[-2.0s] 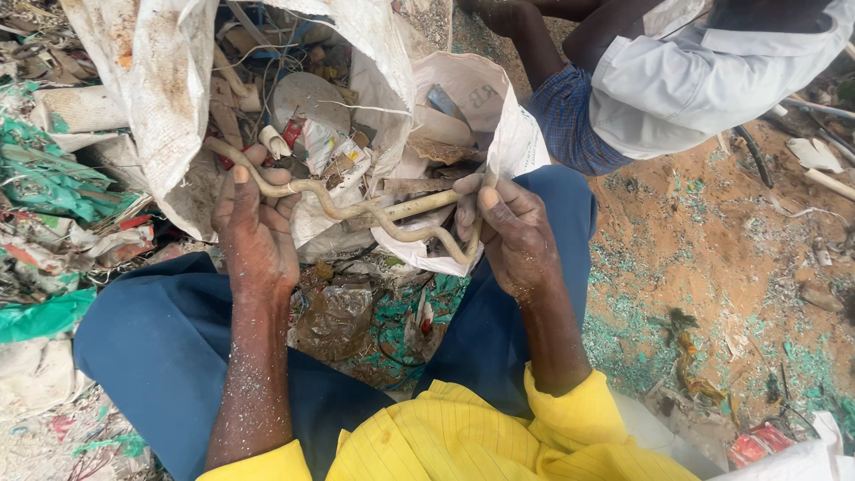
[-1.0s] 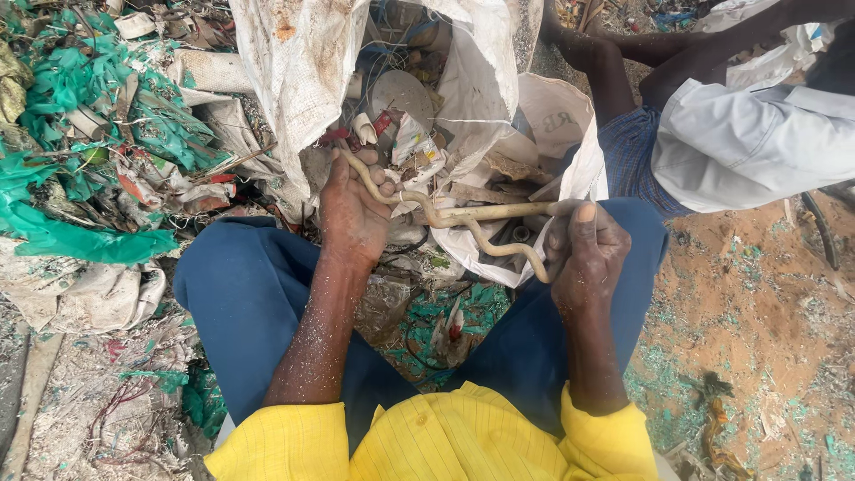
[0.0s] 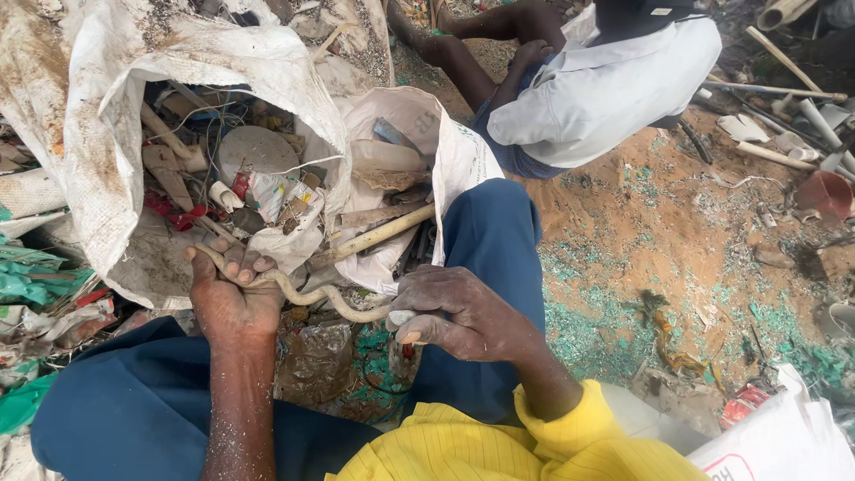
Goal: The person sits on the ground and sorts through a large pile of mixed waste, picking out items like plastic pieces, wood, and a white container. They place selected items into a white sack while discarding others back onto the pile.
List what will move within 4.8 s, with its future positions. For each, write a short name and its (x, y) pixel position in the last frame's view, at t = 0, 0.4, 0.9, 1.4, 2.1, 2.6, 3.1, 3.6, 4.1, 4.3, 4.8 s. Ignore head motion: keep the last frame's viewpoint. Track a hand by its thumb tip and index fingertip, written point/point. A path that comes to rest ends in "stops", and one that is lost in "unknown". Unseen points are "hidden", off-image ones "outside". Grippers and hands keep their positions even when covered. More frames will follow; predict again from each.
wavy beige plastic pipe: (314, 295) (308, 300) (456, 301) hidden hidden hidden hidden hidden hidden hidden hidden
round white plastic container: (256, 156) (256, 156) (256, 156) (256, 156) (256, 156) (256, 156) hidden hidden hidden hidden (269, 204)
small metal knife: (402, 319) (390, 361) (511, 316) (561, 202) (597, 119) (328, 227) hidden hidden hidden hidden hidden
white printed wrapper: (278, 196) (278, 196) (278, 196) (278, 196) (278, 196) (278, 196) (276, 201) (275, 205) (274, 208) (281, 244) (274, 270)
left hand: (187, 247)/(220, 246) (197, 237)/(234, 237) (221, 246)/(244, 238) (224, 239)/(240, 230) (236, 235)/(254, 232) (264, 223)/(276, 214) (160, 231)/(188, 205) (223, 214)/(220, 210) (247, 206)/(225, 196) (241, 206)/(222, 196) (229, 210)/(218, 207)
right hand: (406, 342)/(394, 317) (402, 390)/(388, 359) (543, 350)/(509, 326) outside (597, 124)/(587, 118) (337, 222)/(325, 218) (267, 149)/(266, 137) (270, 138)/(269, 138) (271, 153)/(270, 147) (257, 182)/(264, 164) (247, 220)/(260, 177)

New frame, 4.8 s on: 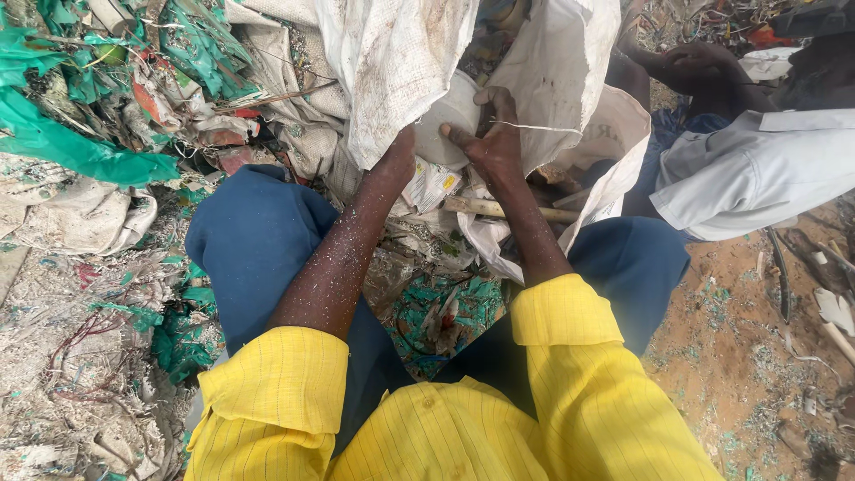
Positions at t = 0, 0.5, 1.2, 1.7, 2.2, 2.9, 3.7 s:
round white plastic container: (448, 123) (433, 116) (456, 100) (448, 113) (436, 114) (478, 152) (532, 179)
left hand: (399, 106)/(387, 95) (370, 124)/(364, 112) (363, 135)/(357, 113) (402, 89)/(401, 83) (392, 95)/(407, 84) (470, 135)/(466, 140) (512, 138)/(505, 116)
right hand: (442, 130)/(477, 98) (435, 138)/(467, 86) (539, 108)/(502, 107) (521, 110)/(490, 103) (489, 119)/(522, 84) (501, 157)/(509, 117) (603, 160)/(556, 127)

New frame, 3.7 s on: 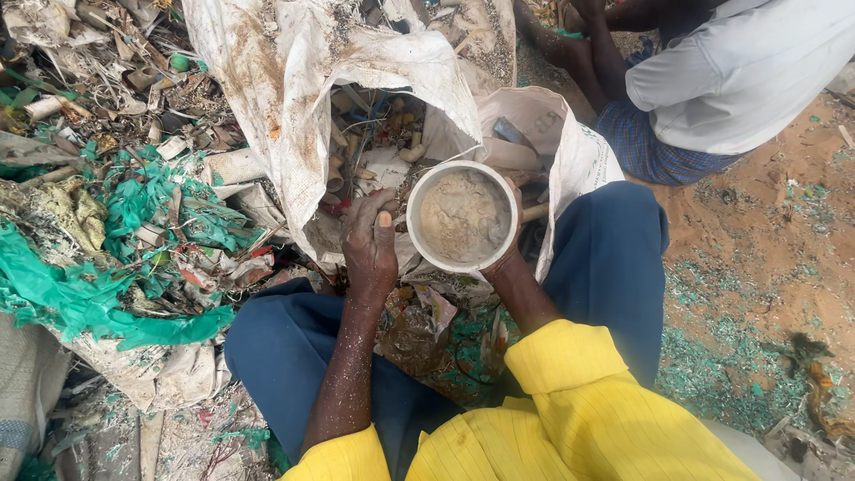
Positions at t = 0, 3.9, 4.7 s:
round white plastic container: (462, 216) (688, 428) (698, 331)
left hand: (386, 211)/(390, 191) (341, 256)/(348, 226) (358, 238)/(351, 215)
right hand: (505, 177)/(454, 171) (660, 424)/(652, 378) (687, 351)/(678, 288)

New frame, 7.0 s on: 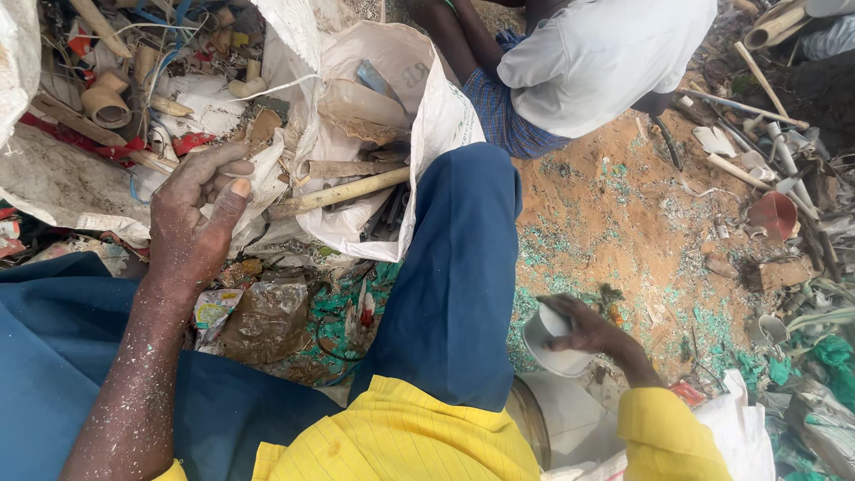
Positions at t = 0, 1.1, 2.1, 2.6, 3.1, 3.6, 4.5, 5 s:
round white plastic container: (558, 339) (573, 304) (577, 301) (540, 383) (539, 383) (543, 368) (558, 317) (645, 266)
left hand: (249, 184)/(240, 147) (247, 185)/(238, 147) (250, 189)/(241, 152) (254, 192)/(245, 154) (260, 195)/(250, 157) (262, 192)/(252, 154) (225, 200)/(219, 168) (236, 197)/(227, 160)
right hand: (549, 350)/(539, 296) (561, 317)/(554, 257) (571, 322)/(565, 254) (526, 390)/(514, 342) (523, 394)/(509, 344) (529, 376)/(514, 327) (561, 319)/(549, 279) (684, 266)/(633, 219)

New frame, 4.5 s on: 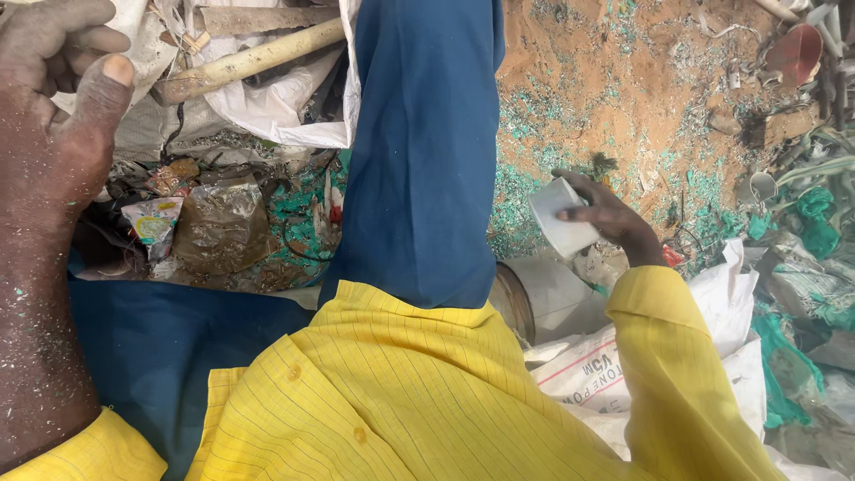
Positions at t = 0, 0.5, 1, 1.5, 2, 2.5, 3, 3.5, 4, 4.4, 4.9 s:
round white plastic container: (564, 218) (678, 155) (708, 155) (665, 157) (669, 150) (660, 128) (669, 110) (625, 134) (561, 230) (541, 257) (545, 266)
left hand: (124, 86)/(102, 38) (133, 80)/(104, 22) (172, 95)/(154, 44) (201, 113)/(185, 61) (201, 115)/(185, 62) (200, 107)/(180, 54) (231, 112)/(207, 64) (240, 118)/(214, 71) (234, 127)/(211, 80) (232, 134)/(210, 83) (237, 145)/(210, 93)
right hand: (567, 221)/(555, 175) (729, 153)/(672, 93) (752, 114)/(695, 44) (747, 86)/outside (741, 97)/outside (719, 111)/(668, 47) (727, 126)/(675, 69) (696, 133)/(655, 97) (562, 218)/(565, 193) (523, 268)/(528, 234) (529, 276)/(524, 232)

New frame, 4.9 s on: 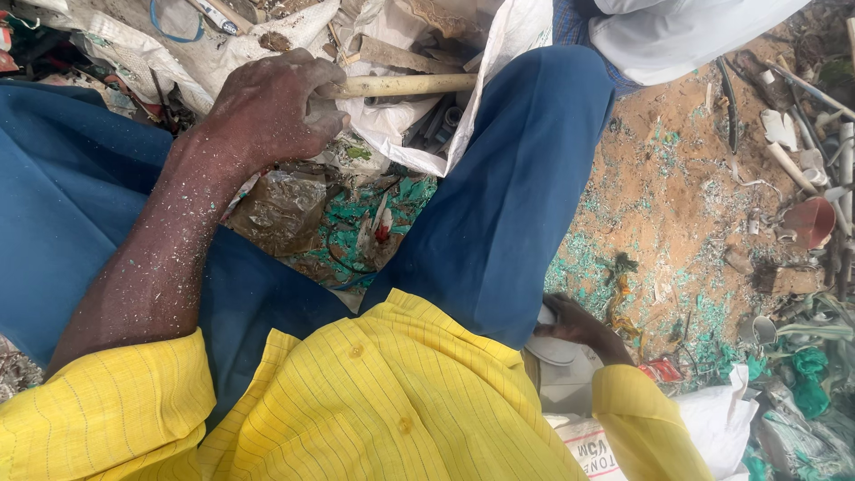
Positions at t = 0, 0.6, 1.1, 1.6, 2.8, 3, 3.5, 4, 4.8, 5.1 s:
round white plastic container: (548, 327) (659, 250) (597, 276) (550, 324) outside (441, 20) (430, 88) (399, 86) (425, 84) (382, 133)
left hand: (342, 122)/(336, 72) (298, 78)/(272, 78) (329, 95)/(306, 85) (341, 109)/(325, 78) (336, 45)/outside (332, 31)/outside outside outside outside outside
right hand: (531, 332)/(536, 290) (633, 275)/(678, 208) (583, 295)/(602, 233) (544, 330)/(554, 281) outside outside (520, 34)/outside (509, 25)/outside (443, 50)/(424, 23) (386, 118)/(376, 58)

